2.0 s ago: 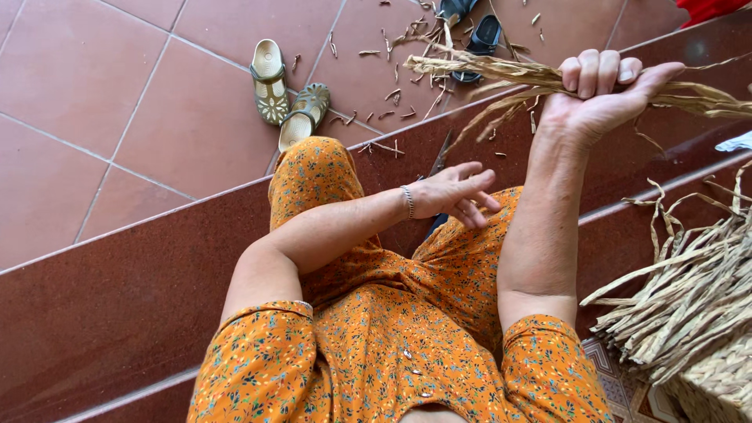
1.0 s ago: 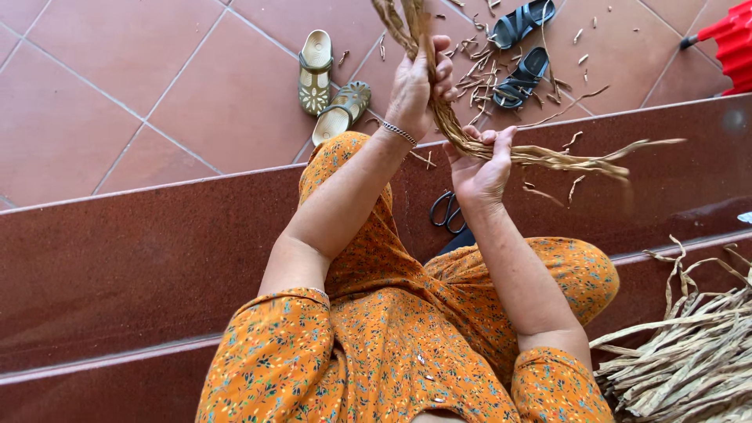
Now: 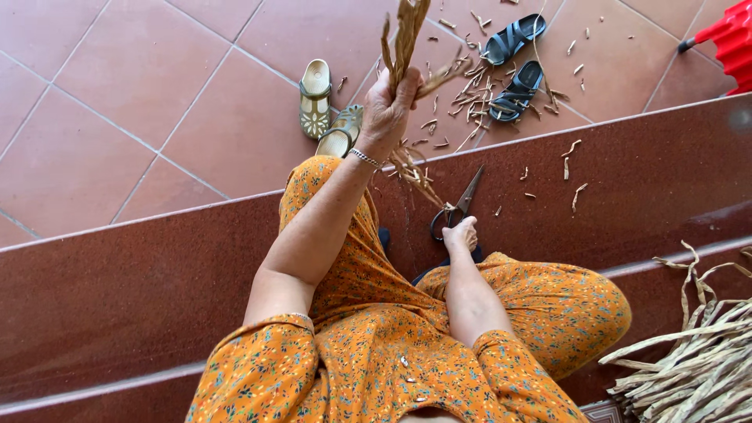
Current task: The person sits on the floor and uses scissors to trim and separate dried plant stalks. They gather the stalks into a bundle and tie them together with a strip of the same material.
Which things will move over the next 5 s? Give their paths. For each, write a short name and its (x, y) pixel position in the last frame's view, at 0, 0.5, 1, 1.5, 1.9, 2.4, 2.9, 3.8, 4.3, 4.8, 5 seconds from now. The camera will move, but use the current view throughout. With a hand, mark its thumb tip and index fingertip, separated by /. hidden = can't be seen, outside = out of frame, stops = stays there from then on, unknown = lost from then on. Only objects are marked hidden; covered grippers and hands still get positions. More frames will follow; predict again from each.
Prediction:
bundle of dried plant stalks: (396, 94) (398, 89) (378, 57) (386, 70) (385, 94) (384, 104) (386, 121) (385, 109) (388, 122) stops
large black-handled scissors: (459, 208) (487, 192) (537, 172) (511, 137) (565, 140) (558, 157) (564, 148) (567, 160) (627, 161) (583, 155) (583, 155)
left hand: (413, 74)/(418, 84) (423, 71)/(411, 79) (406, 30)/(393, 36) (415, 50)/(407, 55) (414, 59)/(421, 71) (416, 64)/(408, 68) (433, 91)/(425, 90) (419, 72)/(431, 76) (429, 90)/(437, 111) (429, 94)/(434, 119) (431, 97)/(435, 122)
right hand: (442, 228)/(467, 220) (465, 165)/(466, 172) (509, 131)/(463, 116) (480, 130)/(448, 116) (511, 131)/(475, 123) (494, 153)/(464, 123) (488, 148)/(465, 123) (486, 160)/(455, 119) (515, 148)/(475, 134) (495, 165)/(471, 119) (493, 166)/(469, 122)

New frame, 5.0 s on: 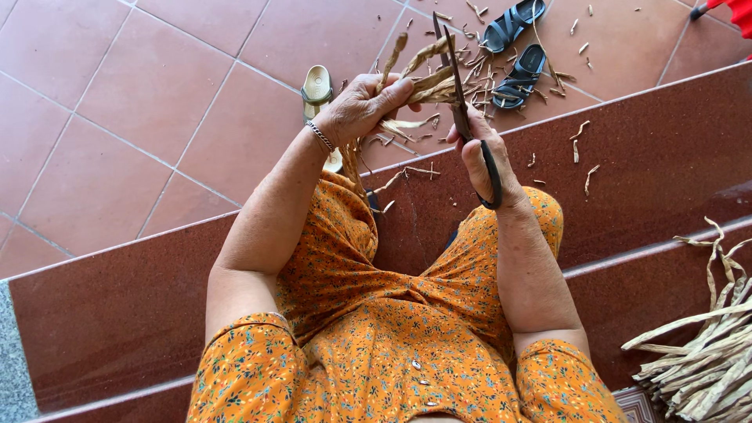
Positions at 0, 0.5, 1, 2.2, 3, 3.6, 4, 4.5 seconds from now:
bundle of dried plant stalks: (367, 113) (371, 118) (373, 119) (375, 122) (349, 70) (441, 90) (480, 130) (503, 140)
large black-handled scissors: (462, 115) (460, 118) (458, 120) (464, 126) (521, 115) (494, 106) (509, 96) (558, 105)
left hand: (408, 83)/(417, 109) (412, 95)/(417, 123) (414, 100)/(417, 125) (417, 107)/(404, 124) (341, 19)/(343, 48) (464, 92)/(464, 97) (494, 226)/(501, 203) (467, 248)/(492, 242)
right hand: (474, 148)/(452, 105) (468, 140)/(452, 132) (464, 145)/(449, 110) (455, 141)/(460, 124) (501, 116)/(495, 110) (480, 94)/(459, 92) (473, 123)/(472, 114) (511, 112)/(526, 97)

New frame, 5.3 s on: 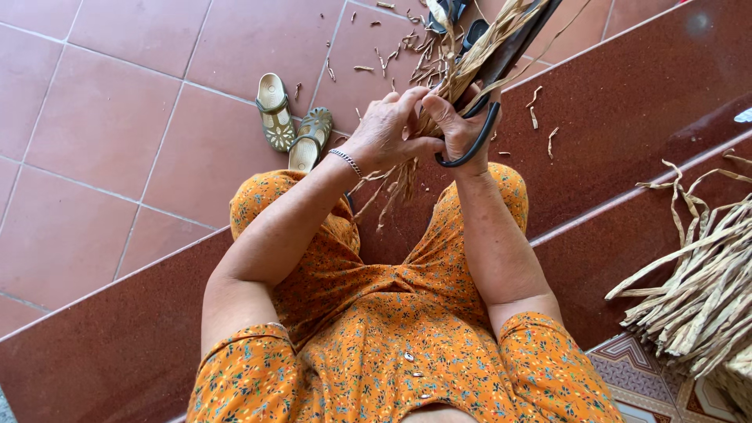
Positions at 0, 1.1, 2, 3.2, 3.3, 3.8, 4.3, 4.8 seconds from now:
bundle of dried plant stalks: (441, 100) (359, 68) (371, 67) (370, 73) (366, 79) (332, 57) (328, 63) (344, 69)
large black-handled scissors: (491, 76) (474, 84) (453, 92) (463, 91) (460, 89) (482, 87) (434, 99) (469, 86)
left hand: (438, 149)/(428, 90) (368, 72)/(366, 64) (349, 81)/(358, 54) (348, 85)/(362, 58) (349, 89)/(365, 62) (340, 58)/(341, 39) (337, 58)/(340, 43) (353, 76)/(356, 70)
right hand: (433, 100)/(454, 79) (470, 89)/(455, 87) (473, 106)/(439, 100) (488, 107)/(446, 92) (483, 108)/(445, 95) (493, 108)/(455, 92) (443, 118)/(422, 99) (486, 101)/(445, 97)

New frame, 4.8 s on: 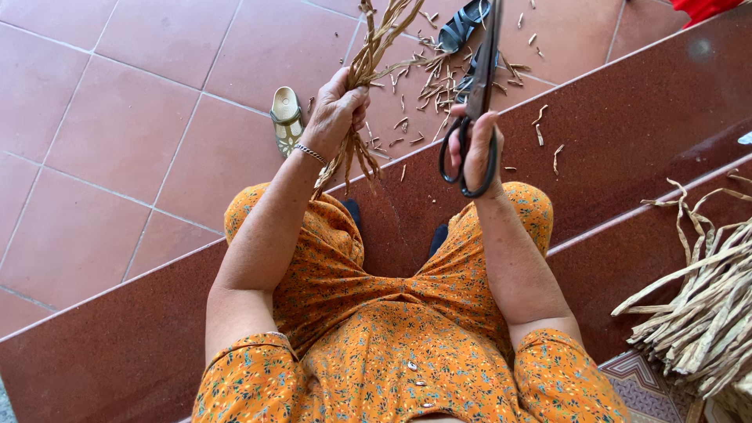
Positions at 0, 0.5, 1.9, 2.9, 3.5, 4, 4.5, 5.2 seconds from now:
bundle of dried plant stalks: (356, 85) (392, 100) (386, 100) (365, 81) (352, 72) (318, 68) (304, 79) (366, 76)
large black-handled scissors: (478, 103) (569, 85) (527, 99) (613, 98) (611, 108) (634, 122) (560, 194) (514, 221)
left hand: (365, 91)/(368, 86) (383, 118)/(386, 117) (382, 115)/(390, 101) (356, 96)/(358, 77) (332, 76)/(339, 61) (325, 61)/(328, 49) (313, 41)/(308, 56) (364, 28)/(366, 55)
right hand: (494, 118)/(454, 113) (552, 98)/(496, 85) (484, 123)/(478, 92) (564, 109)/(539, 87) (562, 115)/(526, 96) (618, 127)/(567, 115) (542, 186)/(553, 196) (519, 183)/(529, 181)

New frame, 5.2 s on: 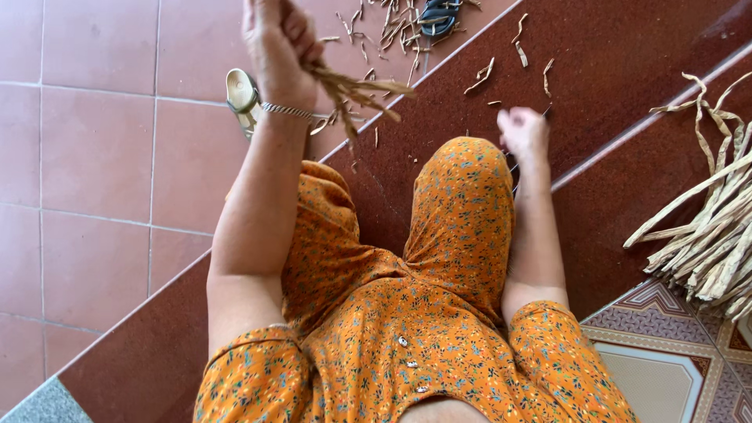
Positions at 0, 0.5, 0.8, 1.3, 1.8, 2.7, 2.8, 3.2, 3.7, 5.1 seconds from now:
bundle of dried plant stalks: (288, 41) (375, 29) (397, 19) (403, 12) (401, 14) (368, 17) (364, 16) (374, 25) (375, 27) (381, 24)
single long dried stalk: hidden hidden hidden (449, 56) (445, 59) (434, 41) (411, 35) (420, 50) (423, 55) (445, 52)
short flat strip of dried stalk: hidden hidden hidden hidden hidden (497, 114) (509, 119) (421, 121) (407, 151) (407, 151)
left hand: outside/(280, 17) outside/(362, 2) outside outside/(426, 2) outside/(421, 3) outside outside outside outside (408, 2)/outside
right hand: (499, 116)/(509, 111) (388, 110)/(397, 60) (442, 90)/(432, 74) (466, 82)/(463, 75) (477, 94)/(471, 99) (513, 100)/(508, 106) (515, 106)/(511, 109) (461, 78)/(460, 52) (442, 87)/(440, 84) (486, 62)/(480, 64)

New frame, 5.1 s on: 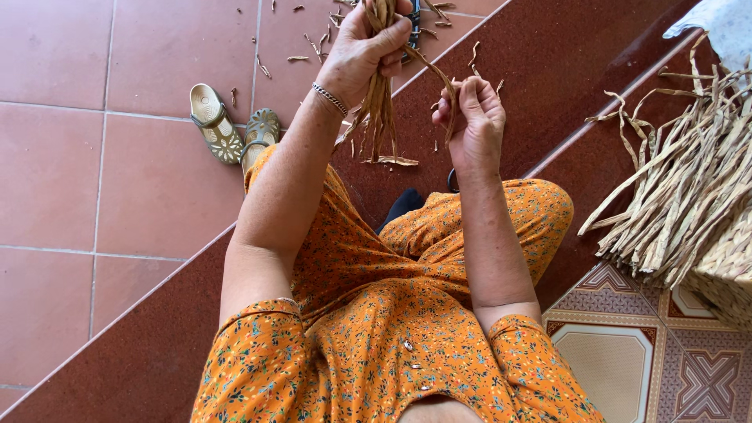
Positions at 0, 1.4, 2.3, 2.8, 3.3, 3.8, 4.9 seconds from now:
bundle of dried plant stalks: (380, 41) (373, 49) (377, 49) (383, 50) (360, 42) (319, 46) (378, 38)
single long dried stalk: (435, 71) (436, 65) (431, 71) (428, 70) (419, 73) (505, 110) (510, 203)
left hand: (405, 24)/(406, 14) (400, 24)/(397, 31) (407, 31)/(404, 37) (419, 46)/(415, 46) outside/(368, 14) outside/(314, 1) (388, 7)/(393, 40)
right hand: (469, 82)/(464, 84) (452, 113)/(446, 98) (424, 127)/(429, 113) (430, 123)/(466, 82) (465, 119)/(457, 126) (540, 177)/(531, 179) (611, 169)/(686, 182)

